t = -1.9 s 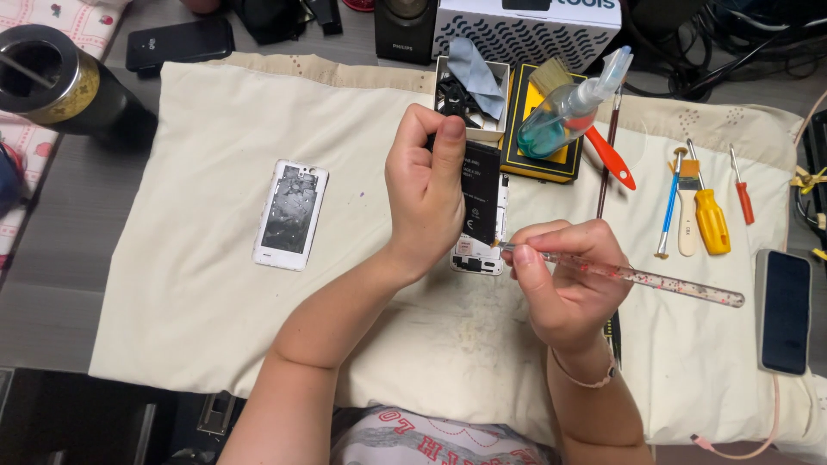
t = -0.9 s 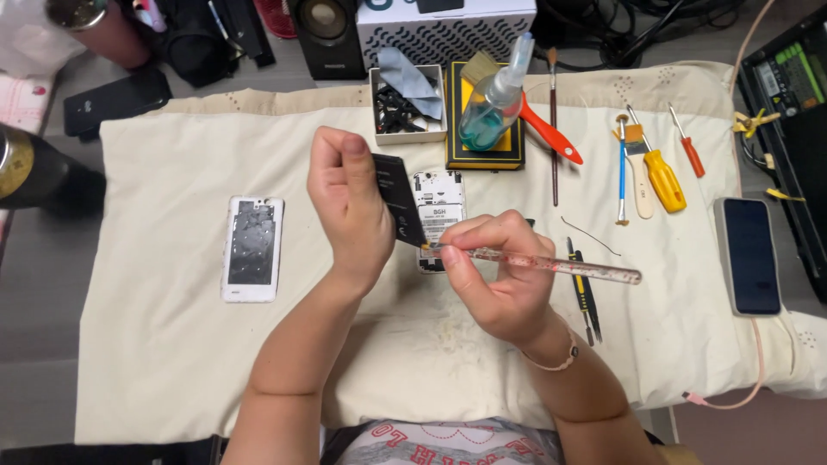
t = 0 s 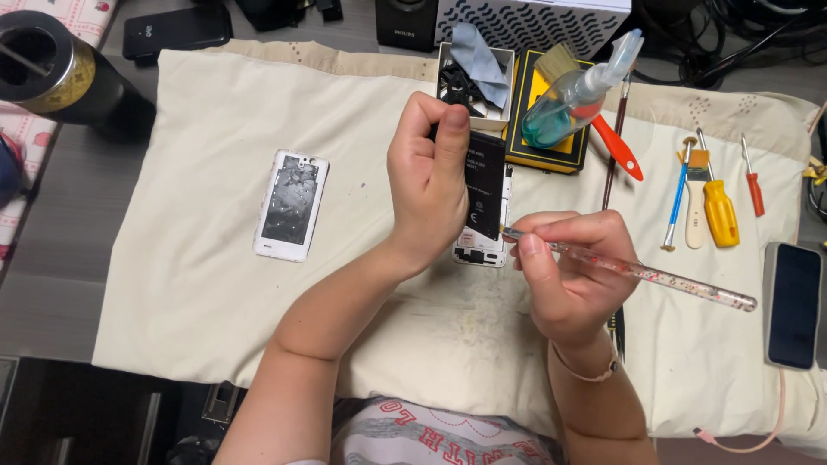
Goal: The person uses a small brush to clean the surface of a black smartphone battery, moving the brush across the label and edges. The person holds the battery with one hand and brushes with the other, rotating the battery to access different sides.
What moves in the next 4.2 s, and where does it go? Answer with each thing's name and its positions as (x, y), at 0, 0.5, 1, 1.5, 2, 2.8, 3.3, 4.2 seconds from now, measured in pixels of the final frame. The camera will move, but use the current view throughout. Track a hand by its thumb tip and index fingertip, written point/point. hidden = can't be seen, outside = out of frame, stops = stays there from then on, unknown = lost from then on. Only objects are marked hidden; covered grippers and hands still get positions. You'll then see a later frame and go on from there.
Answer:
black smartphone battery: (481, 183) (482, 184) (487, 190) (503, 207) (515, 215) (520, 219) (521, 219) (511, 214)
small brush with clear speckled handle: (628, 269) (626, 273) (629, 273) (652, 280) (672, 282) (677, 278) (677, 282) (665, 281)
left hand: (446, 106)/(454, 135) (452, 110)/(459, 136) (457, 114)/(464, 141) (492, 132)/(493, 158) (519, 151)/(505, 172) (525, 158)/(511, 177) (526, 158)/(512, 179) (509, 146)/(499, 169)
right hand: (527, 228)/(539, 236) (526, 232)/(543, 240) (525, 233)/(547, 240) (550, 232)/(569, 243) (581, 227)/(604, 229) (594, 220)/(618, 226) (595, 222)/(619, 228) (565, 234)/(588, 241)

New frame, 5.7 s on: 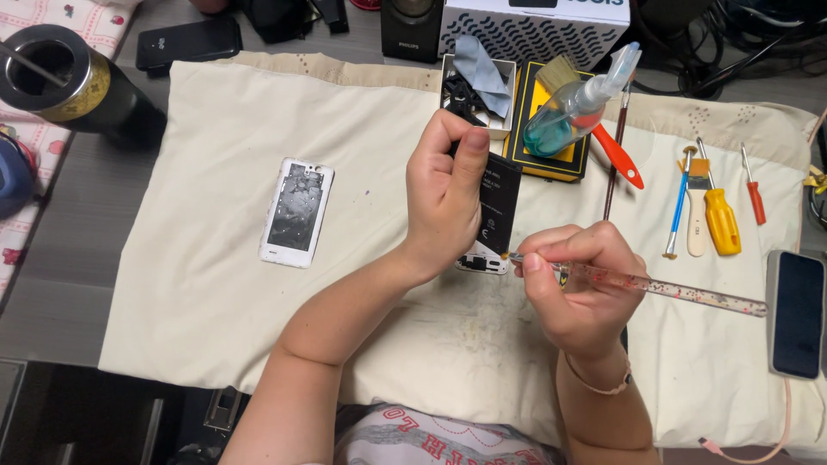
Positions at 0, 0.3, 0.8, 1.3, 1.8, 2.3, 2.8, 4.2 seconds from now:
black smartphone battery: (494, 201) (494, 201) (494, 201) (495, 205) (498, 204) (506, 213) (517, 219) (520, 213)
small brush with clear speckled handle: (634, 283) (635, 281) (637, 273) (649, 279) (640, 283) (657, 283) (674, 283) (693, 253)
left hand: (466, 129)/(472, 153) (465, 129)/(474, 152) (465, 130)/(471, 153) (472, 132)/(477, 156) (470, 131)/(477, 156) (492, 144)/(491, 169) (513, 157)/(504, 179) (552, 183)/(560, 182)
right hand: (522, 249)/(541, 262) (524, 247)/(540, 260) (521, 247)/(542, 256) (537, 249)/(556, 262) (533, 241)/(553, 254) (549, 239)/(570, 253) (575, 230)/(595, 245) (611, 210)/(618, 208)

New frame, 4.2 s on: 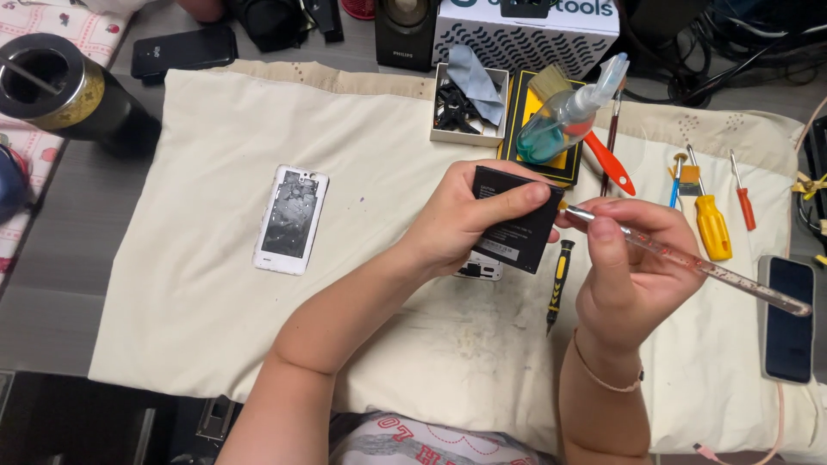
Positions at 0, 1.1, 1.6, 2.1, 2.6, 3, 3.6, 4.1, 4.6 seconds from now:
black smartphone battery: (513, 220) (503, 216) (489, 199) (484, 193) (491, 199) (505, 214) (522, 218) (520, 228) (516, 234)
small brush with clear speckled handle: (684, 258) (667, 275) (655, 271) (654, 262) (659, 262) (677, 261) (694, 270) (683, 276) (661, 287)
left hand: (543, 190)/(552, 189) (533, 177)/(527, 196) (511, 156)/(505, 179) (505, 146)/(502, 168) (514, 156)/(511, 178) (536, 180)/(530, 193) (559, 222)/(574, 184) (543, 211)/(562, 196) (526, 210)/(559, 195)
right hand: (603, 216)/(609, 214) (573, 228)/(586, 234) (552, 236)/(566, 242) (548, 238)/(561, 249) (556, 228)/(569, 234) (576, 220)/(591, 234) (604, 216)/(623, 222) (594, 223)/(609, 218) (569, 230)/(572, 224)

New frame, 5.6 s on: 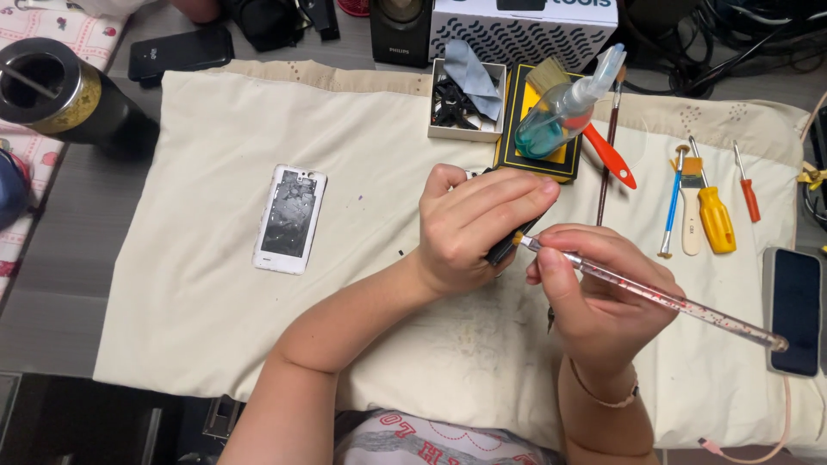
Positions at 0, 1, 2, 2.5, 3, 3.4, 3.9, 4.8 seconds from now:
black smartphone battery: (508, 242) (509, 232) (483, 185) (483, 179) (480, 176) (448, 172) (447, 179) (555, 219)
small brush with clear speckled handle: (650, 292) (620, 313) (685, 282) (631, 277) (587, 295) (587, 303) (525, 299) (606, 292)
left hand: (515, 213)/(551, 191) (517, 232)/(548, 187) (502, 169)/(514, 134) (462, 134)/(493, 121) (456, 133)/(480, 119) (399, 123)/(449, 106) (385, 138)/(472, 118) (551, 219)/(549, 185)
right hand: (549, 244)/(550, 244) (520, 263)/(518, 263) (606, 223)/(610, 221) (562, 215)/(559, 206) (516, 231)/(512, 224) (515, 247)/(508, 243) (495, 275)/(484, 266) (562, 231)/(576, 211)

